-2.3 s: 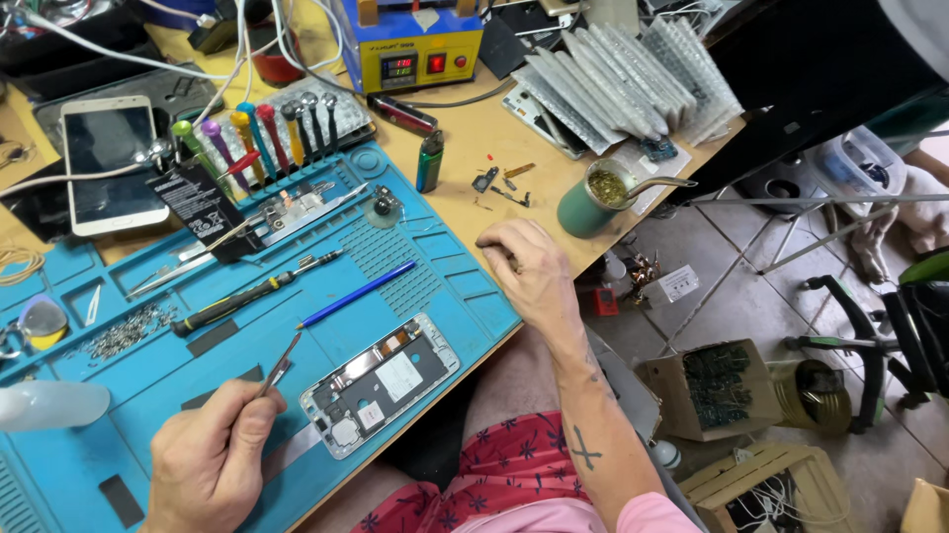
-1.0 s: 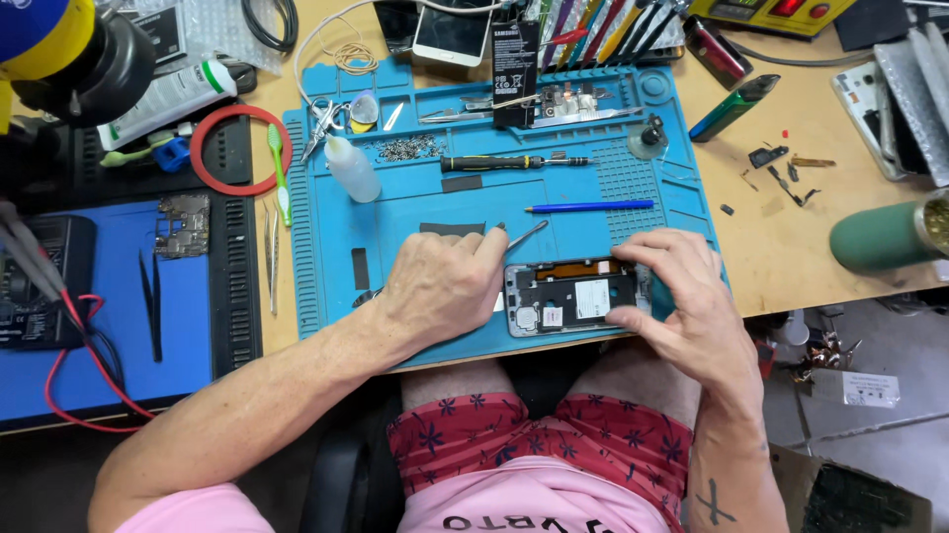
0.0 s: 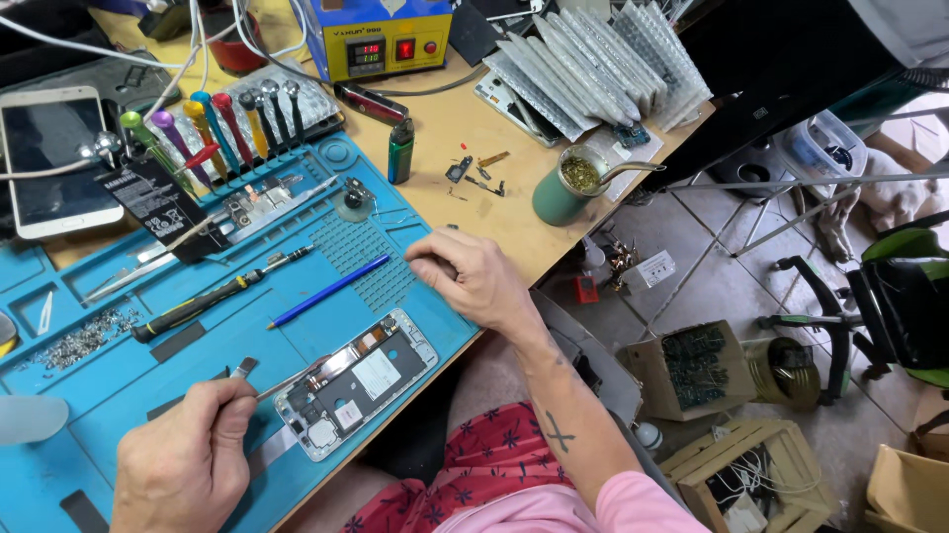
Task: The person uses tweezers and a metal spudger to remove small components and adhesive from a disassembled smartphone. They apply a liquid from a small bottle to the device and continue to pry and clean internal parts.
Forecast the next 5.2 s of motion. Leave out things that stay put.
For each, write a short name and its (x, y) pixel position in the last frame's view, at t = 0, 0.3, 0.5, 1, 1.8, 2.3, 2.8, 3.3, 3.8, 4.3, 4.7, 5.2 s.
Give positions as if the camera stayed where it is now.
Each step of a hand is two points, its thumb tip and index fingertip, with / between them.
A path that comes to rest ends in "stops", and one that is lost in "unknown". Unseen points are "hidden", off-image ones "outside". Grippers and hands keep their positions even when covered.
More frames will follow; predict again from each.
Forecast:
slim metal spudger: (276, 388) (290, 398) stops
left hand: (242, 401)/(246, 394) (257, 413)/(262, 405) (251, 410)/(257, 404) (249, 407)/(259, 404) (262, 399)/(268, 407) (258, 397)/(267, 402) (254, 398)/(268, 404) (277, 404)/(271, 391) (276, 403)/(274, 401) stops
right hand: (412, 260)/(411, 258) (412, 268)/(410, 269) (413, 266)/(413, 269) (415, 265)/(415, 270) (419, 265)/(420, 266) (422, 259)/(426, 269) (415, 271)/(423, 272) (419, 267)/(426, 271) (429, 257)/(437, 269) (424, 260)/(424, 260) stops

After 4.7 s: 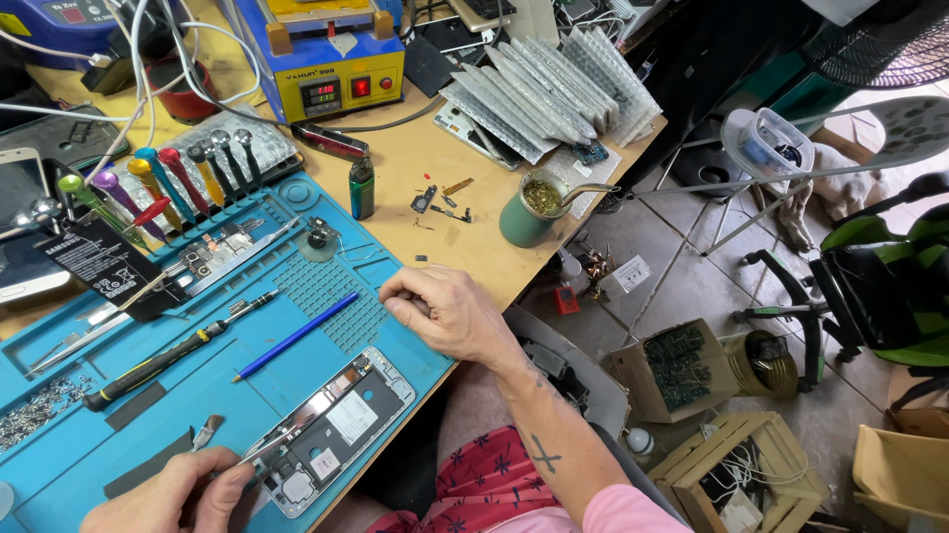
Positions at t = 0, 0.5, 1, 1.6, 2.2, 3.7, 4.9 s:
slim metal spudger: (252, 456) (253, 456) (252, 455) (257, 454) (260, 451) (233, 459) (230, 463)
left hand: (240, 463)/(239, 462) (241, 463)/(237, 465) (247, 459)/(241, 463) (249, 457)/(242, 462) (251, 464)/(244, 471) (226, 460)/(220, 462) (237, 463)/(213, 465)

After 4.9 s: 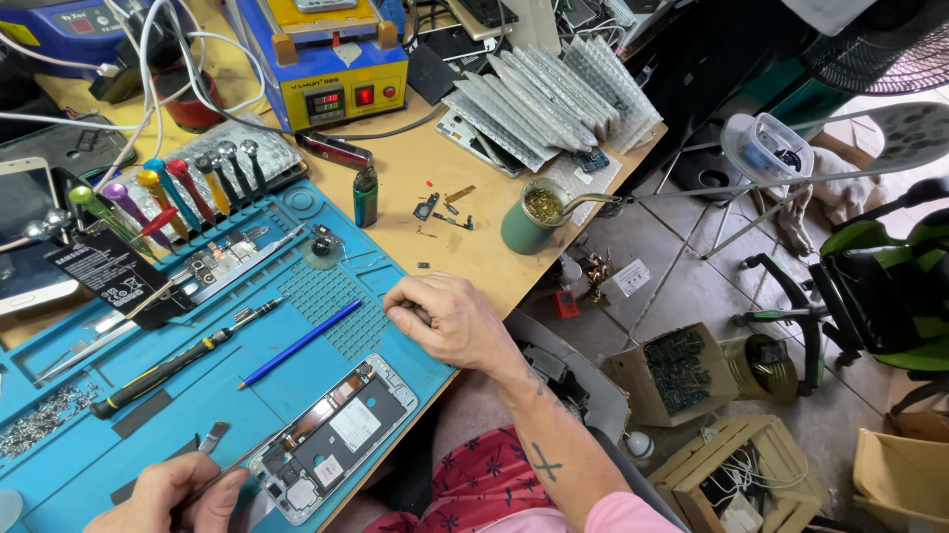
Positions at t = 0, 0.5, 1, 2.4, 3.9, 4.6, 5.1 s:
slim metal spudger: (233, 469) (233, 468) (229, 473) (223, 488) (234, 475) (227, 472) (223, 475)
left hand: (240, 470)/(216, 471) (241, 469)/(221, 468) (234, 471)/(213, 471) (233, 488)/(225, 485) (238, 480)/(231, 473) (233, 483)/(220, 476) (230, 477)/(233, 470)
right hand: (390, 310)/(393, 313) (392, 311)/(394, 313) (392, 311)/(393, 312) (443, 245)/(432, 223) (440, 259)/(434, 264) stops

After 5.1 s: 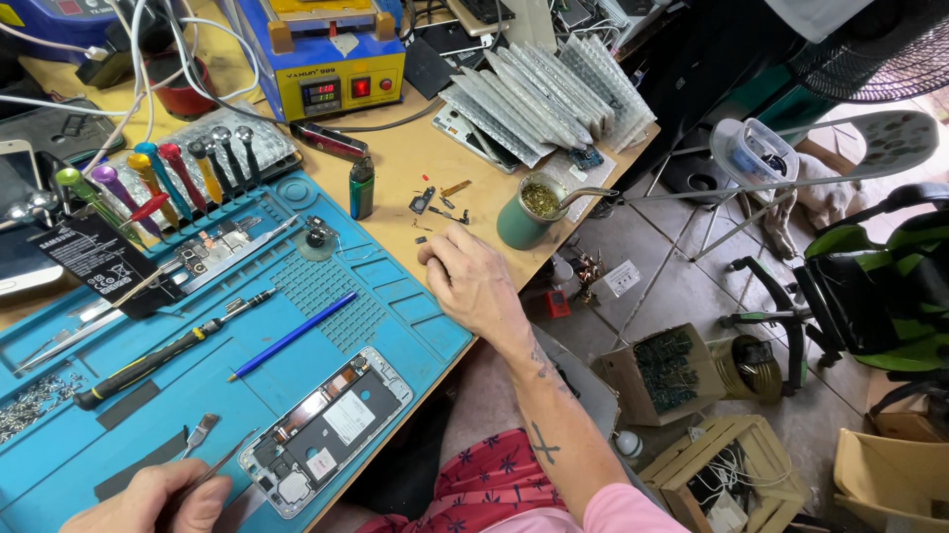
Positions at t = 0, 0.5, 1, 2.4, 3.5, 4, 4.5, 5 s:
disassembled smartphone frame: (326, 432) (326, 432) (322, 425) (351, 314) (342, 312) (414, 311) (408, 327) (393, 326)
slim metal spudger: (212, 472) (200, 462) (159, 463) (117, 494) (229, 469) (300, 428) (282, 467) (282, 467)
left hand: (219, 475)/(222, 467) (197, 476)/(201, 472) (143, 472)/(181, 472) (118, 496)/(149, 486) (295, 436)/(298, 426) (310, 434)/(259, 453) outside (141, 511)/(22, 493)
right hand: (435, 256)/(428, 263) (417, 269)/(411, 273) (322, 435)/(302, 361) (342, 364)/(345, 345) (334, 347)/(326, 289) (422, 323)/(373, 278) (471, 327)/(369, 288) (460, 314)/(367, 279)

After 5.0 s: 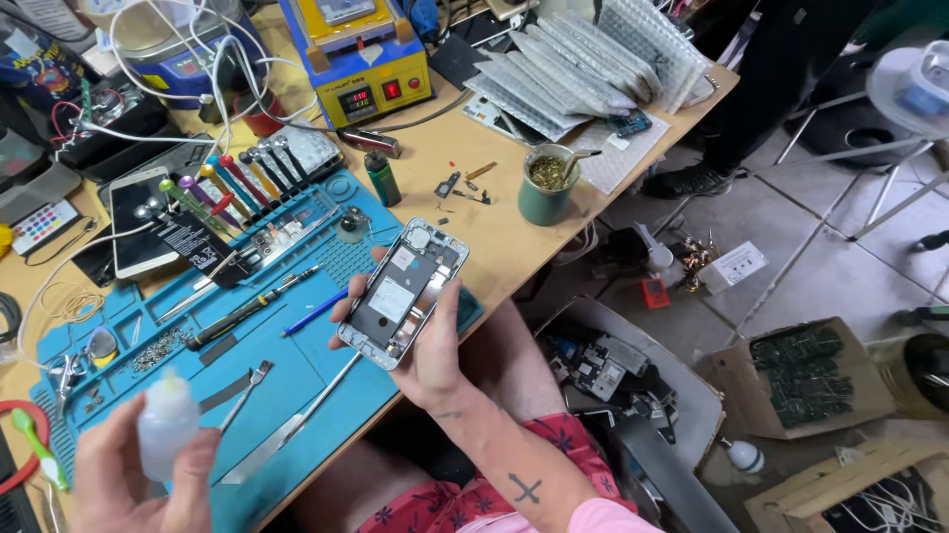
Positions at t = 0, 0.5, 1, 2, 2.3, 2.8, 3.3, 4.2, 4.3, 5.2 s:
disassembled smartphone frame: (403, 293) (396, 321) (388, 332) (394, 340) (391, 334) (393, 335) (406, 313) (428, 305) stops
translucent squeeze bottle with needle tip: (168, 429) (255, 523) (285, 518) outside (160, 519) (109, 443) (89, 445) (72, 453) stops
left hand: (213, 422)/(143, 398) outside/(218, 499) (335, 521)/(260, 498) outside/(296, 520) outside/(142, 502) (150, 439)/(94, 429) (130, 449)/(69, 447) (310, 409)/(302, 434) (321, 419)/(304, 428) (172, 486)/(185, 487)
right hand: (456, 281)/(376, 251) (445, 314)/(367, 279) (440, 328)/(367, 285) (447, 343)/(374, 292) (446, 331)/(374, 285) (445, 323)/(361, 292) (454, 312)/(378, 277) (477, 308)/(400, 266) stops

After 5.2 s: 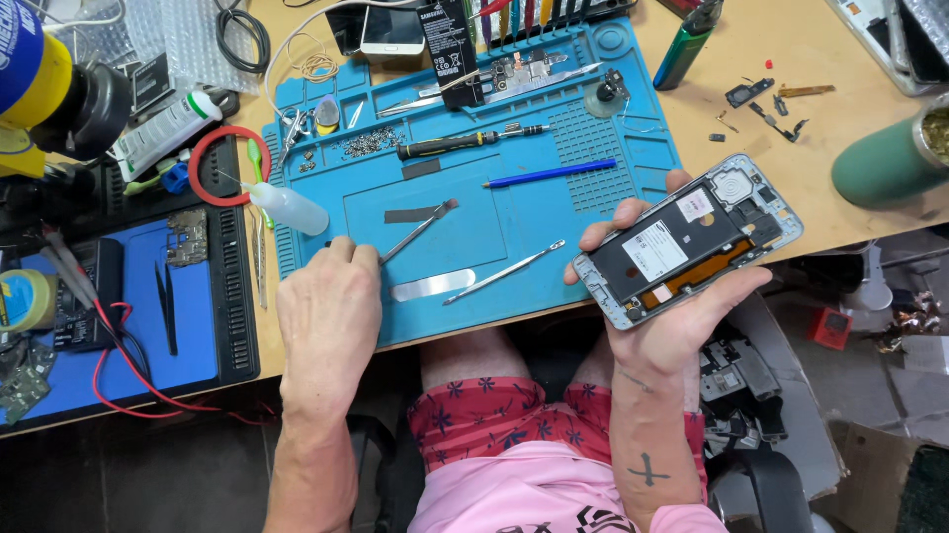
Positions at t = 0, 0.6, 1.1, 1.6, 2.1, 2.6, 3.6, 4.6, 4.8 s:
disassembled smartphone frame: (688, 241) (684, 248) (689, 251) (694, 246) (690, 240) (688, 240) (678, 251) (653, 272) (643, 272)
thin flat metal pry blade: (433, 284) (430, 289) (460, 277) (491, 265) (519, 262) (526, 276) (545, 309) (537, 336) (533, 332)
left hand: (349, 275)/(358, 282) (408, 304)/(382, 326) (440, 297)/(408, 294) (456, 290)/(444, 299) (519, 267)/(513, 251) (512, 274)/(516, 257) (534, 306)/(534, 310) (574, 325)/(556, 337) (570, 322)/(556, 332)
right hand: (762, 281)/(674, 182) (774, 290)/(692, 187) (781, 280)/(682, 182) (780, 268)/(672, 181) (768, 270)/(677, 178) (764, 271)/(671, 179) (698, 265)/(665, 186) (648, 294)/(625, 219) (638, 294)/(612, 218)

